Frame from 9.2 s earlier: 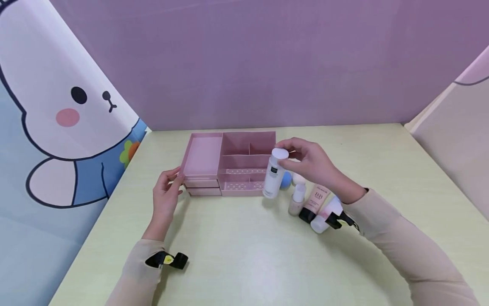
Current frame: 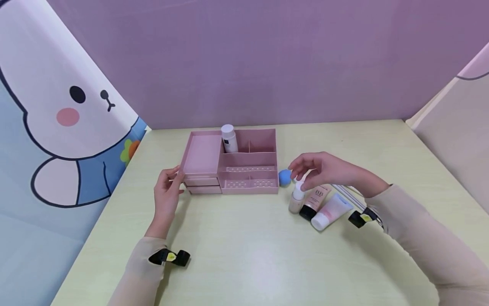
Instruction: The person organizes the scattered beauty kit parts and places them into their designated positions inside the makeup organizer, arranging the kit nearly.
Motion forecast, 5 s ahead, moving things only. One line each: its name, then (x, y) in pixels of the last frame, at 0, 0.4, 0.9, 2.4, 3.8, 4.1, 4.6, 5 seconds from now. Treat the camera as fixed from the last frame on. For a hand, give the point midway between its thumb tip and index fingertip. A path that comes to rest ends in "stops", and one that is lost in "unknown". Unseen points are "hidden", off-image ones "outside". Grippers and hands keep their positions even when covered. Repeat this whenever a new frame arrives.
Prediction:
small frosted bottle with white cap: (297, 197) (297, 197) (297, 197) (293, 193) (283, 172) (280, 166) (277, 161) (274, 156)
right hand: (294, 179) (297, 186) (300, 189) (295, 178) (284, 158) (282, 151) (278, 146) (276, 141)

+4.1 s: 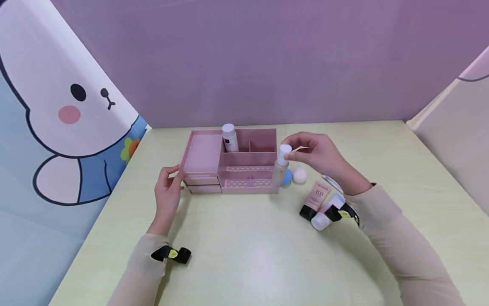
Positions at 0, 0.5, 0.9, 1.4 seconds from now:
small frosted bottle with white cap: (281, 166) (277, 161) (275, 156) (271, 149)
right hand: (283, 151) (279, 146) (277, 141) (273, 135)

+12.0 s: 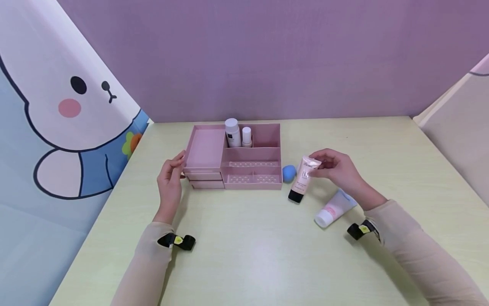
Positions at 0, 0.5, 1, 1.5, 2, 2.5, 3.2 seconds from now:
pink BB cream tube with black cap: (303, 178) (300, 168) (294, 158) (286, 150) (280, 141) (276, 134) (268, 131)
right hand: (309, 166) (307, 154) (301, 144) (292, 136) (285, 128) (281, 123) (272, 121)

